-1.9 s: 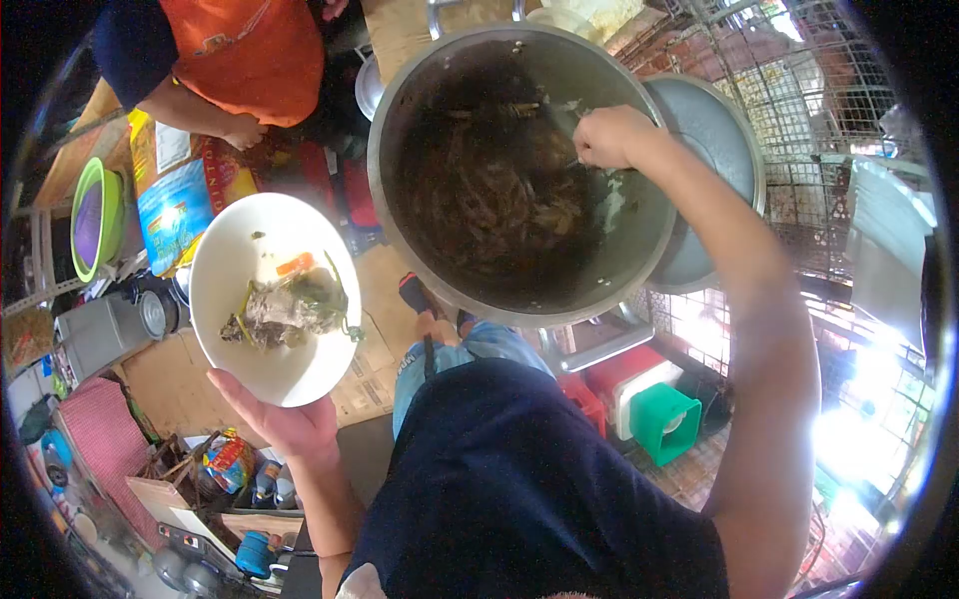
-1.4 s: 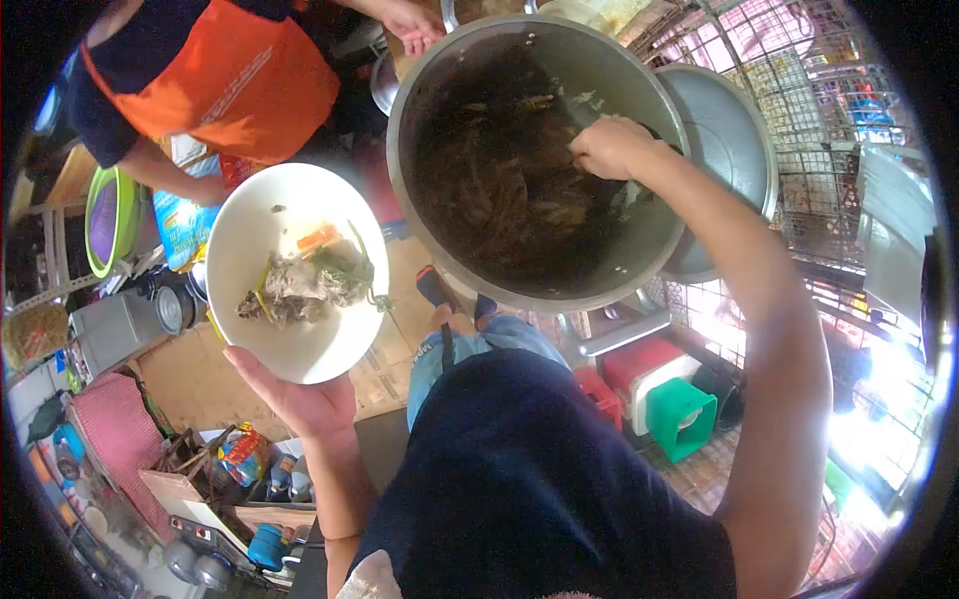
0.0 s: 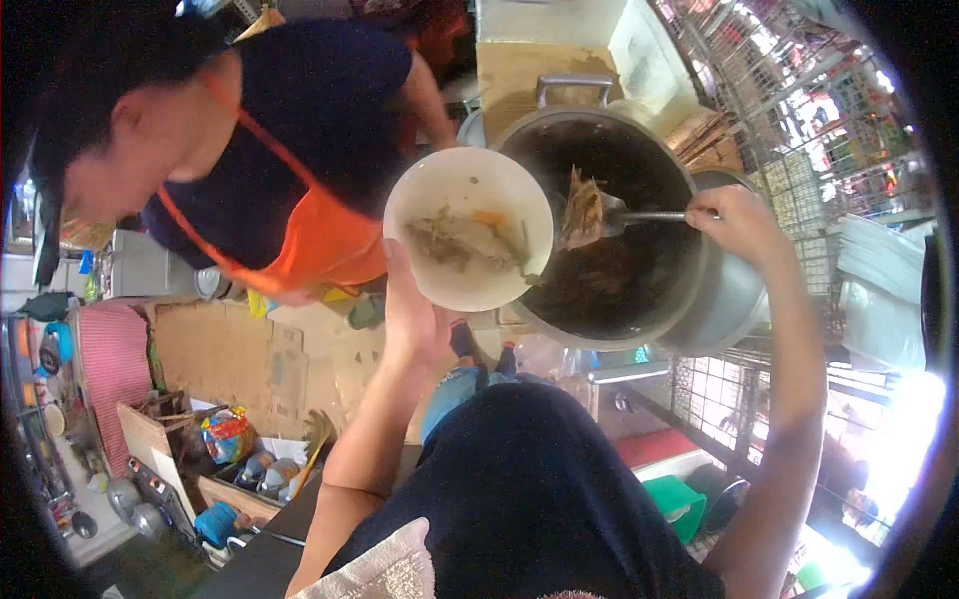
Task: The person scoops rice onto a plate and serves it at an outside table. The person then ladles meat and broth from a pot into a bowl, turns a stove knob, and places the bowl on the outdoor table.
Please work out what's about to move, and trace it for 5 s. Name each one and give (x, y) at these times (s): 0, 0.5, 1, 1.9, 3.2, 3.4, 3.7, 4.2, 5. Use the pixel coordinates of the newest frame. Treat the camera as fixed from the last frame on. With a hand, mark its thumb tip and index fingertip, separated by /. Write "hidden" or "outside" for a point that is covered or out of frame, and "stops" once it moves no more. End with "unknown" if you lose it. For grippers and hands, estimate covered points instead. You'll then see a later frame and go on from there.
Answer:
white bowl: (468, 229) (527, 197) (579, 224) (419, 186) (427, 213) (429, 220) (424, 228) (460, 172) (542, 159)
metal ladle: (635, 217) (678, 193) (650, 179) (639, 205) (615, 218) (619, 221) (628, 243) (633, 213) (663, 106)
left hand: (388, 240)/(428, 210) (465, 161)/(500, 162) (519, 184)/(551, 188) (348, 193)/(369, 177) (348, 226)/(375, 204) (351, 234)/(375, 211) (342, 243)/(369, 220) (386, 167)/(421, 165) (496, 104)/(537, 129)
right hand: (695, 218)/(698, 213) (745, 203)/(747, 200) (719, 191)/(728, 190) (668, 222)/(659, 220) (639, 232)/(636, 229) (635, 240)/(636, 234) (637, 245)/(642, 236) (689, 199)/(701, 197) (730, 160)/(734, 153)

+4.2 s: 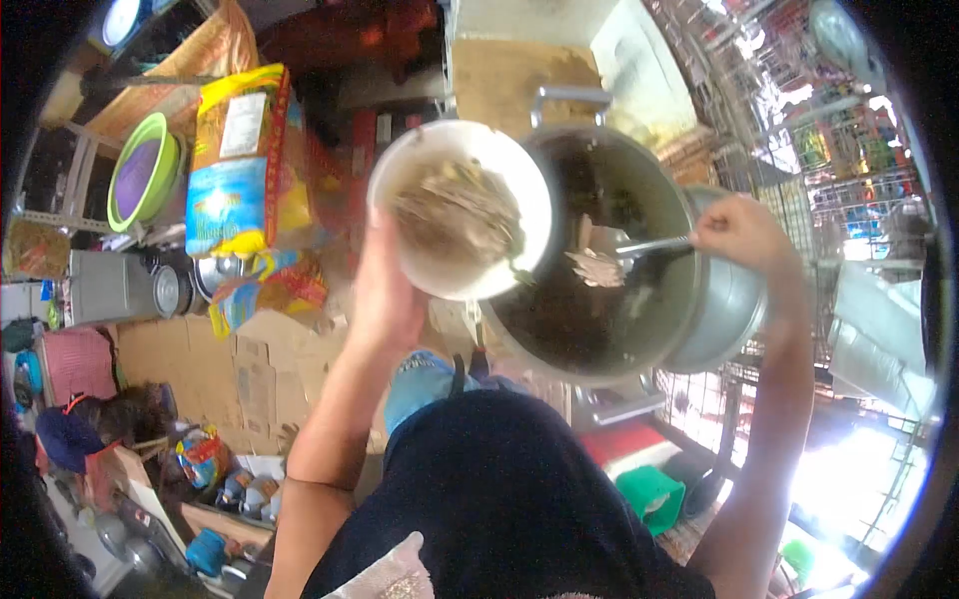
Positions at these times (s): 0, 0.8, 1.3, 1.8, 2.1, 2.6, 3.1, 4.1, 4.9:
white bowl: (460, 210) (555, 196) (535, 92) (403, 95) (393, 104) (398, 101) (444, 79) (437, 85) (453, 121)
metal ladle: (638, 247) (704, 158) (714, 297) (621, 228) (625, 240) (631, 262) (627, 251) (618, 231) (624, 260)
left hand: (374, 209)/(410, 196) (505, 128)/(544, 154) (474, 38)/(511, 43) (330, 74)/(370, 73) (314, 87)/(360, 83) (314, 79)/(359, 75) (370, 34)/(409, 47) (368, 40)/(410, 51) (374, 93)/(429, 94)
right hand: (699, 238)/(709, 234) (773, 237)/(774, 226) (736, 346)/(730, 346) (643, 254)/(644, 257) (622, 233)/(624, 236) (666, 308)/(658, 289) (611, 310)/(612, 309) (631, 275)/(632, 282) (650, 286)/(648, 280)

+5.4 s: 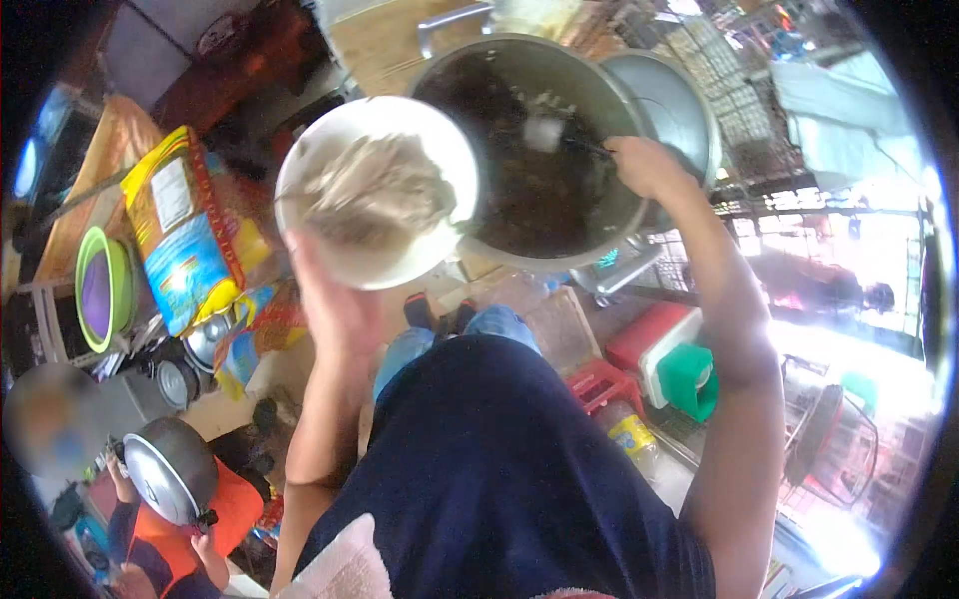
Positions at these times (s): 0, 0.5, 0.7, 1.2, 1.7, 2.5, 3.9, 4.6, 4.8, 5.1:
white bowl: (378, 192) (455, 328) (476, 361) (478, 366) (473, 374) (459, 369) (532, 171) (378, 206) (377, 216) (390, 216)
metal ladle: (572, 139) (558, 153) (548, 152) hidden hidden (514, 151) (655, 105) (507, 132) (510, 135) (512, 157)
left hand: (289, 232)/(323, 191) (404, 401)/(397, 347) (442, 435)/(422, 383) (448, 438)/(435, 388) (442, 447)/(432, 396) (427, 444)/(414, 395) (470, 203)/(487, 168) (323, 280)/(311, 219) (325, 292)/(308, 238) (339, 286)/(317, 232)
right hand: (627, 157)/(613, 147) (610, 147)/(596, 142) (595, 136)/(586, 133) (545, 134)/(523, 131) (615, 119)/(599, 118) (524, 144)/(516, 141) (759, 143)/(745, 121) (558, 120)/(546, 119) (539, 124)/(531, 127) (522, 147)/(524, 151)

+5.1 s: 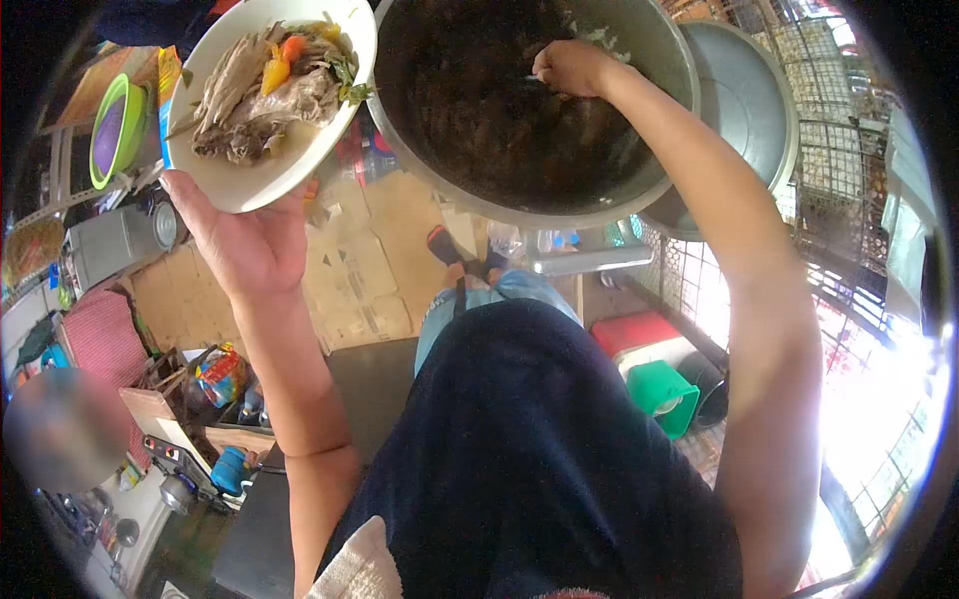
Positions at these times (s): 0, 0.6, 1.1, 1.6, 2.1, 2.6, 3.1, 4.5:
white bowl: (271, 99) (270, 109) (416, 62) (467, 34) (359, 100) (212, 161) (191, 28) (229, 26)
metal ladle: (530, 78) (519, 67) outside outside outside hidden hidden hidden
left hand: (168, 172)/(203, 110) (164, 195)/(204, 126) (308, 88)/(368, 46) (343, 61)/(410, 22) (233, 182)/(276, 108) (164, 240)/(183, 173) (143, 75)/(168, 53) (164, 57)/(208, 34)
right hand: (545, 70)/(547, 76) (588, 60)/(581, 59) (783, 13)/(756, 3) (823, 41)/(805, 6) outside outside outside outside

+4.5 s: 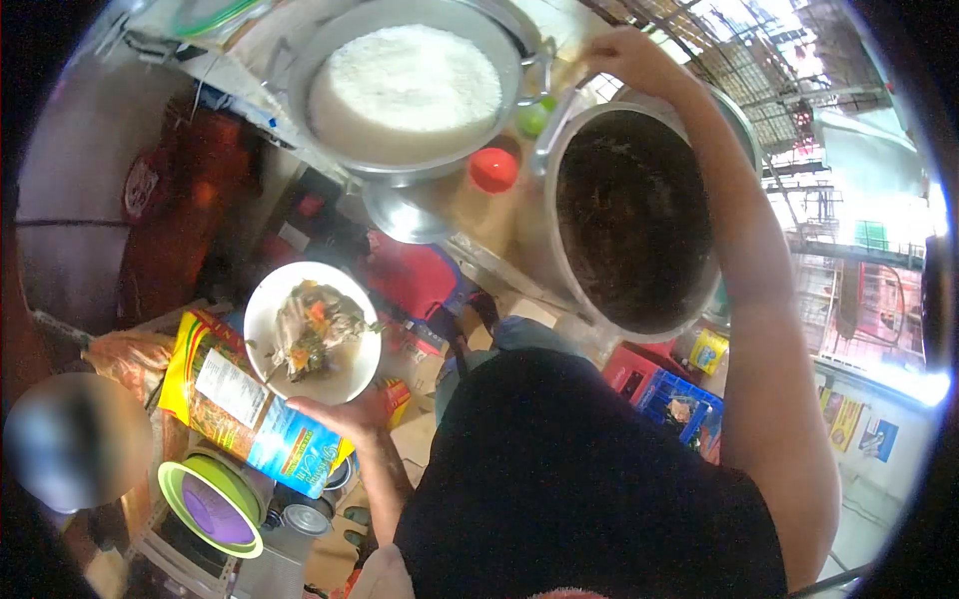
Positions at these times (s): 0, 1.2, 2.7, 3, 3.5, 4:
white bowl: (312, 334) hidden (400, 363) (395, 363) (398, 373) (412, 361)
green plastic dipper: (536, 115) (536, 115) hidden (622, 168) (435, 172) (398, 164)
right hand: (583, 72)/(577, 66) (541, 97)/(537, 97) (646, 38)/(634, 24) (608, 130)/(598, 110) (459, 157)/(451, 158) (432, 166)/(428, 166)

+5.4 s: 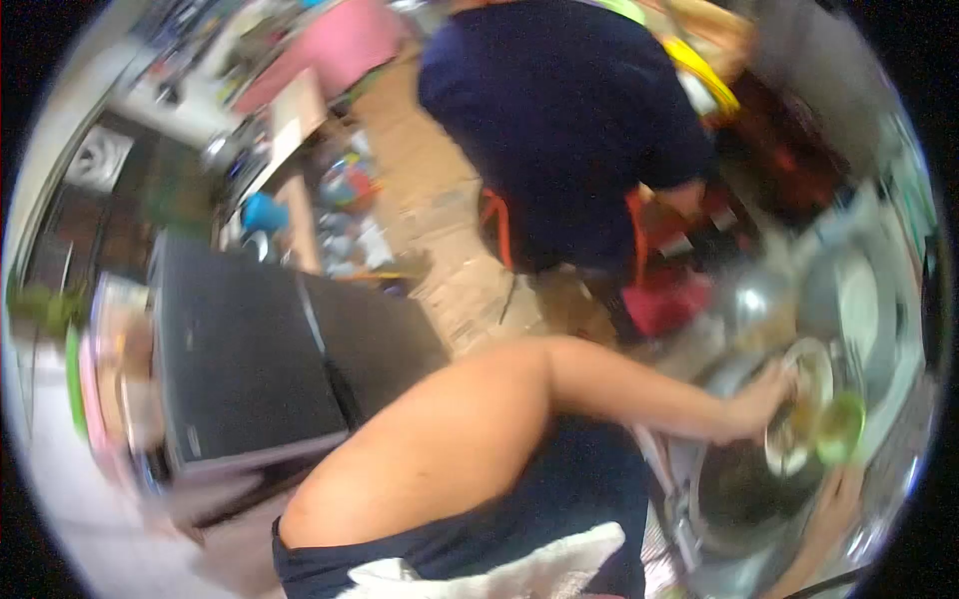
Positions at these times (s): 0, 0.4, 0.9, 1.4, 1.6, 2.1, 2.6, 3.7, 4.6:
white bowl: (799, 406) (789, 398) (757, 440) (744, 427) (747, 426) (741, 433) (750, 482) (766, 390) (676, 217)
green plastic dipper: (841, 430) (853, 420) (748, 445) (741, 438) (741, 444) (745, 464) (793, 528) (732, 533) (781, 414)
left hand: (795, 370)/(796, 375) (775, 358)/(775, 353) (747, 392)/(762, 385) (733, 386)/(749, 372) (733, 381)/(750, 374) (726, 384)/(742, 383) (748, 435)/(755, 439) (777, 310)/(787, 344) (656, 142)/(672, 174)
right hand: (841, 471)/(852, 454) (834, 462)/(839, 469) (746, 469)/(751, 459) (734, 464)/(735, 462) (730, 471)/(732, 467) (743, 487)/(733, 492) (783, 567)/(776, 570) (712, 542)/(707, 549) (766, 381)/(764, 378)

